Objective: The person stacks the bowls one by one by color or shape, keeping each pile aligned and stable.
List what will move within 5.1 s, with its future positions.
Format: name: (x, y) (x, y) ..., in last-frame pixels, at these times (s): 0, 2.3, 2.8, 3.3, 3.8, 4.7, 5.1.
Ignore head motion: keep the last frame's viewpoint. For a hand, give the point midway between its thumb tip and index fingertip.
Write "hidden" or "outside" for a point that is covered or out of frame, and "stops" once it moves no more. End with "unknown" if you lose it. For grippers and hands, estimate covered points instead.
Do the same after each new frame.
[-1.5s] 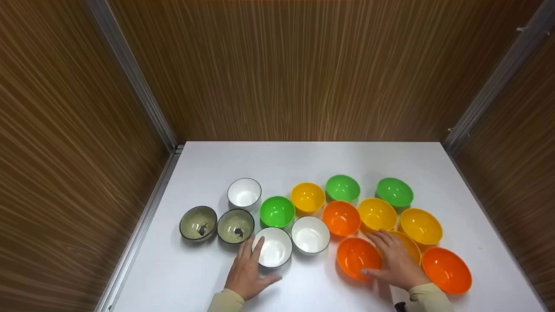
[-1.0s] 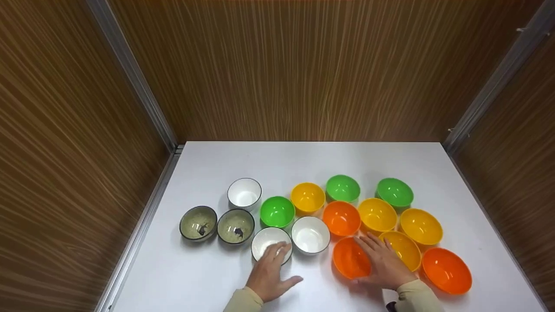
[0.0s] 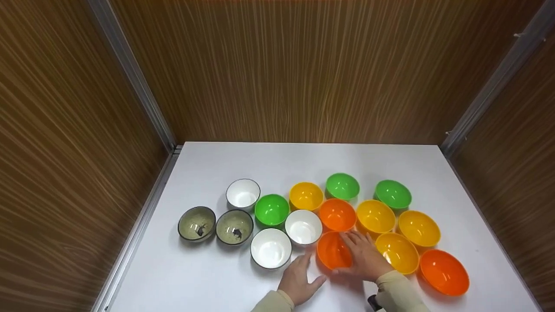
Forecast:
orange plastic bowl: (336, 251) (336, 252) (336, 252) (337, 252) (336, 252) (337, 260) (339, 262)
orange plastic bowl: (443, 272) (443, 273) (444, 264) (444, 255) (411, 232) (350, 236) (346, 242)
left hand: (325, 260) (334, 250) (334, 249) (334, 249) (333, 249) (335, 244) (337, 242)
right hand: (341, 248) (455, 255) unknown

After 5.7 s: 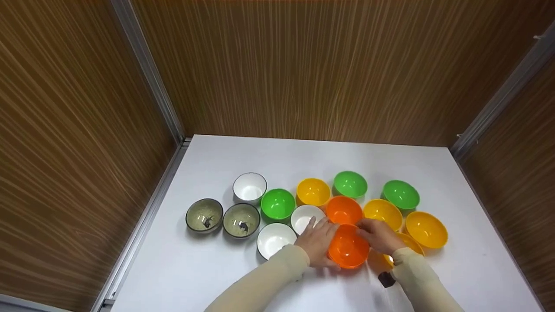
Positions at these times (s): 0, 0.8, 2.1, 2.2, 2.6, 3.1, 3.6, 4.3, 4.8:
orange plastic bowl: (349, 246) (348, 247) (347, 249) (347, 249) (347, 249) (347, 249) (346, 250) (346, 249) (347, 258)
orange plastic bowl: (343, 211) (343, 211) (343, 211) (343, 211) (343, 212) (344, 213) (345, 210) (357, 215) (353, 236)
right hand: (358, 228) (357, 229) (366, 210) (365, 209) (363, 207) (362, 210) (366, 206) (377, 209) (370, 225)

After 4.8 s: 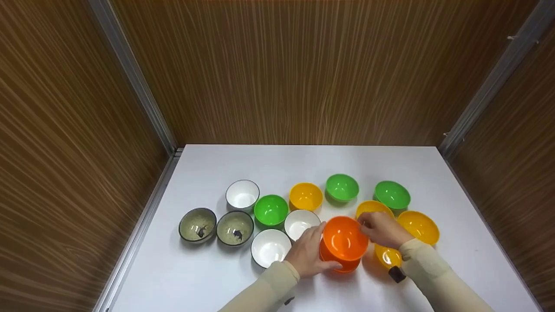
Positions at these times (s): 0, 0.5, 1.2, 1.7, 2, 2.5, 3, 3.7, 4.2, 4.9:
orange plastic bowl: (341, 263) (339, 260) (340, 259) (341, 258) (341, 258) (340, 246) (341, 240) (345, 235) stops
orange plastic bowl: (341, 261) (339, 256) (340, 254) (341, 254) (340, 254) (340, 241) (341, 235) (345, 231) stops
orange plastic bowl: (345, 238) (342, 247) (341, 249) (341, 250) (341, 249) (340, 238) (341, 231) stops
left hand: (338, 239) (337, 245) (337, 249) (334, 251) (333, 253) (333, 254) (336, 250) (300, 232) (277, 244) (274, 250)
right hand: (362, 226) (357, 235) (356, 238) (355, 237) (356, 240) (358, 233) (361, 224) (335, 220) (314, 228) (306, 225)

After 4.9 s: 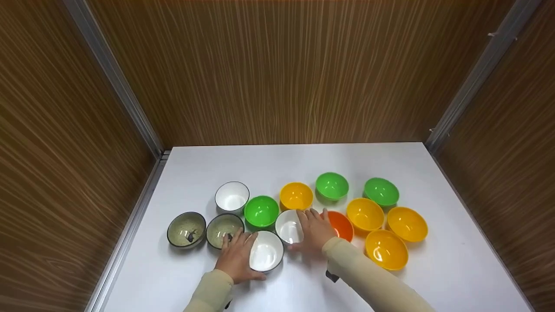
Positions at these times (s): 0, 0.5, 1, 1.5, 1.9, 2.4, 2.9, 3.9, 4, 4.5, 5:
white bowl with dark rim: (264, 250) (264, 250) (264, 251) (267, 251) (274, 251) stops
white bowl with dark rim: (293, 227) (293, 227) (292, 227) (290, 221) (291, 226) (289, 231) (283, 235) (279, 241) stops
left hand: (266, 252) (267, 250) (267, 250) (269, 250) (276, 248) stops
right hand: (297, 226) (294, 225) (295, 223) (295, 218) (296, 223) (294, 228) (287, 231) (284, 239) stops

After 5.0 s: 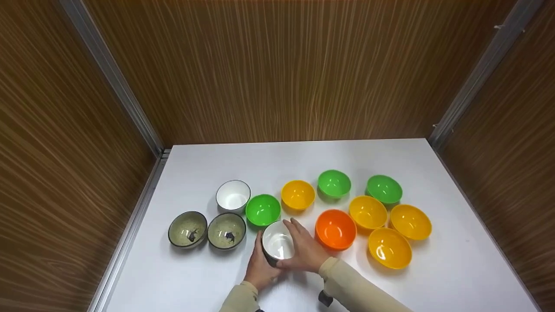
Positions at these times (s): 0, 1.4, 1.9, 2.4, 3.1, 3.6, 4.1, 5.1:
white bowl with dark rim: (232, 195) (232, 195) (232, 195) (234, 195) (234, 194) (235, 194) (234, 194) (256, 190)
left hand: (278, 245) (225, 195) (220, 190) (236, 196) (240, 195) (241, 195) (239, 192) (262, 194)

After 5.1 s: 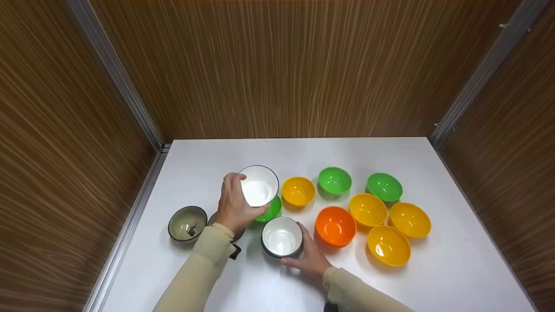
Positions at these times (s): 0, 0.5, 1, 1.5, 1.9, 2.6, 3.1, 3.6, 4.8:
white bowl with dark rim: (258, 185) (271, 213) (280, 232) stops
left hand: (263, 189) (276, 216) (284, 236) (285, 240) (286, 236) stops

